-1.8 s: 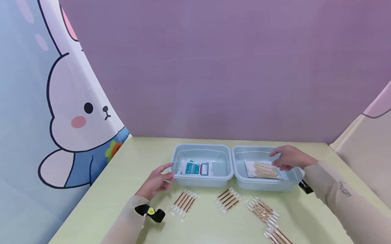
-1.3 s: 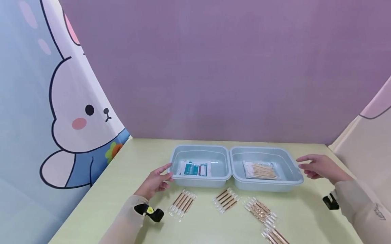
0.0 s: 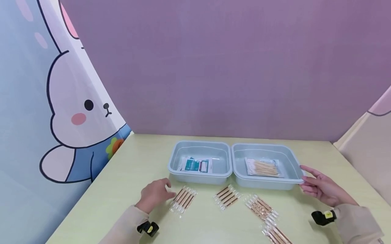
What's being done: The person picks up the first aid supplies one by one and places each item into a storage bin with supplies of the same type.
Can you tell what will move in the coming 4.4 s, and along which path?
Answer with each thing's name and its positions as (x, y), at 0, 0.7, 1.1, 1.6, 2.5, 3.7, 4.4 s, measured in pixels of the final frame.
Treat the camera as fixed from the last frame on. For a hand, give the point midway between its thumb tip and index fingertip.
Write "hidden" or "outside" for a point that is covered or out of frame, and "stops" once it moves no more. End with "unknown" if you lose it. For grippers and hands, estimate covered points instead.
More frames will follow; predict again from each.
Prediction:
clear pack of brown iodine swabs: (183, 199) (183, 199) (185, 199) (187, 203) (206, 204) (242, 161) (250, 153)
left hand: (172, 191) (172, 203) (170, 205) (174, 206) (197, 202) (235, 158) (243, 149)

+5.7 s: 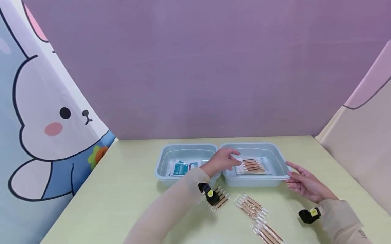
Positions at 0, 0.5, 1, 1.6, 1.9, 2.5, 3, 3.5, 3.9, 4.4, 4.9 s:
clear pack of brown iodine swabs: (220, 199) (220, 199) (220, 199) (217, 199) (217, 199) (219, 204) (219, 209) (222, 211) (227, 206) (234, 190) (242, 168)
clear pack of brown iodine swabs: (251, 207) (251, 207) (251, 207) (251, 207) (251, 207) (251, 207) (255, 209) (257, 210) stops
left hand: (241, 160) (225, 188) (210, 197) (205, 202) (205, 204) (204, 210) (205, 212) (209, 210) (219, 201) (226, 183) (232, 162)

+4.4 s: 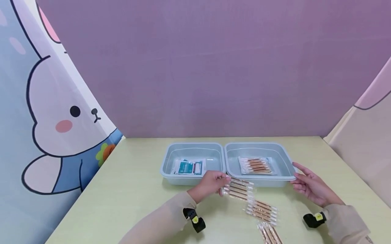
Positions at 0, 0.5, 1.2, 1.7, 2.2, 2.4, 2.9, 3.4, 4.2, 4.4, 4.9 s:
clear pack of brown iodine swabs: (238, 189) (246, 168) (250, 150) (248, 154) (252, 154) (252, 155) (256, 166) stops
left hand: (230, 182) (236, 162) (243, 147) (244, 152) (247, 152) (248, 153) (245, 154) (254, 167) (264, 202) (260, 206) (253, 213)

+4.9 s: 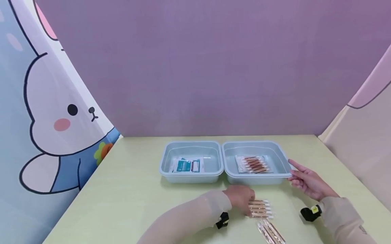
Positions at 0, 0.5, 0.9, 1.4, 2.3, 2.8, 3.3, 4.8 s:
clear pack of brown iodine swabs: (259, 209) (254, 212) (248, 216) (250, 217) (247, 180) (248, 164) (244, 160) hidden
clear pack of brown iodine swabs: (272, 233) (280, 232) (281, 229) (279, 226) stops
left hand: (250, 209) (243, 215) (238, 218) (242, 212) (239, 179) (238, 164) (235, 156) unknown

